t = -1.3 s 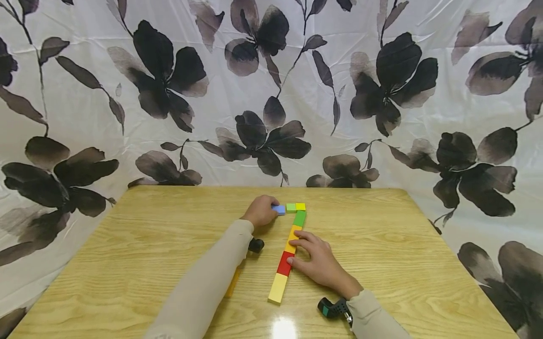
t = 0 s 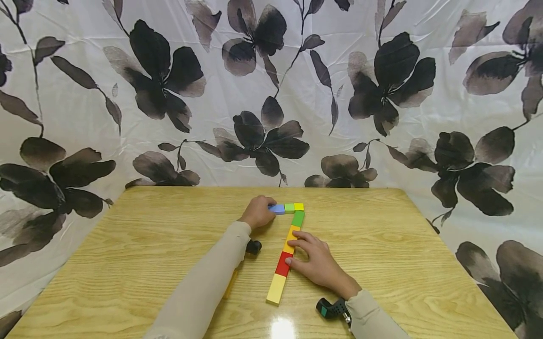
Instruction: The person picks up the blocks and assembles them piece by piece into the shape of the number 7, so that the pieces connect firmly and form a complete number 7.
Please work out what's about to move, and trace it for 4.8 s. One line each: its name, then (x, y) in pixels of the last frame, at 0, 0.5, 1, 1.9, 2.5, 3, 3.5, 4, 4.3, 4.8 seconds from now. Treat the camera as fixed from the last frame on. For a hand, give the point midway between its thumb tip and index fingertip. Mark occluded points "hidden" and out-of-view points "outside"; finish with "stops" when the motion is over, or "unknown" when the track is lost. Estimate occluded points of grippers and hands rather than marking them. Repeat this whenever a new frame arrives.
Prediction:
left hand: (268, 208) (265, 208) (266, 207) (260, 206) (250, 220) (239, 234) (235, 244) (232, 256) (230, 263) (230, 271)

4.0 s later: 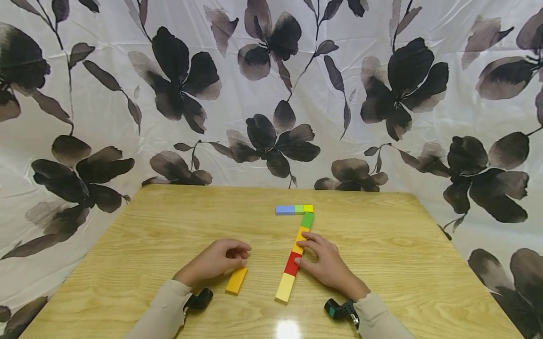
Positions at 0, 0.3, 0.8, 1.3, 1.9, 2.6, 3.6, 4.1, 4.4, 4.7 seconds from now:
left hand: (243, 254) (241, 261) (240, 268) (239, 274) (239, 273) (238, 274) (241, 272) stops

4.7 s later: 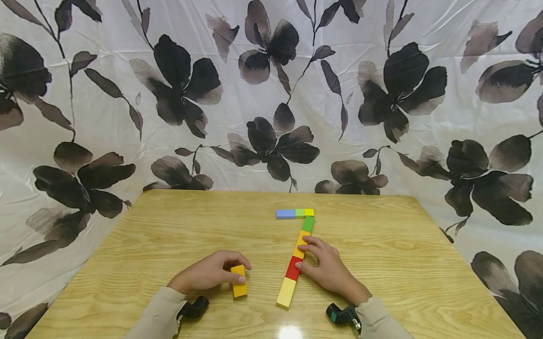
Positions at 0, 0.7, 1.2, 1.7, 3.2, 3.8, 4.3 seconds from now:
orange rectangular block: (239, 281) (240, 273) (241, 271) (240, 264) (243, 258) stops
left hand: (241, 272) (241, 264) (239, 262) (238, 258) (240, 257) stops

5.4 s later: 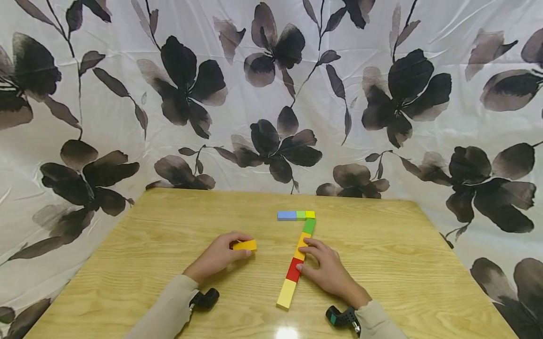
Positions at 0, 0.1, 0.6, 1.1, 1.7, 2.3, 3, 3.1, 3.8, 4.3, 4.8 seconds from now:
orange rectangular block: (245, 246) (247, 243) (256, 232) (258, 228) (264, 222) (267, 217) stops
left hand: (246, 243) (248, 240) (255, 231) (257, 228) (261, 221) (263, 215) stops

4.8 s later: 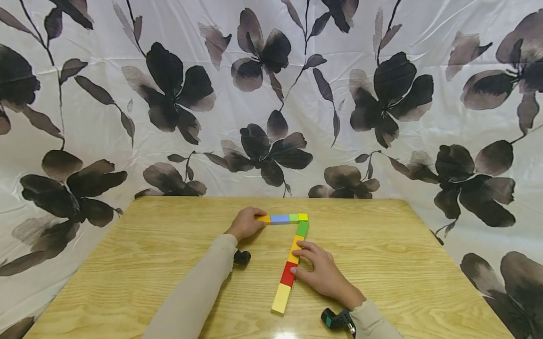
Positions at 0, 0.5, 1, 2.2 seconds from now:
left hand: (259, 219) (259, 218) (258, 218) (248, 221)

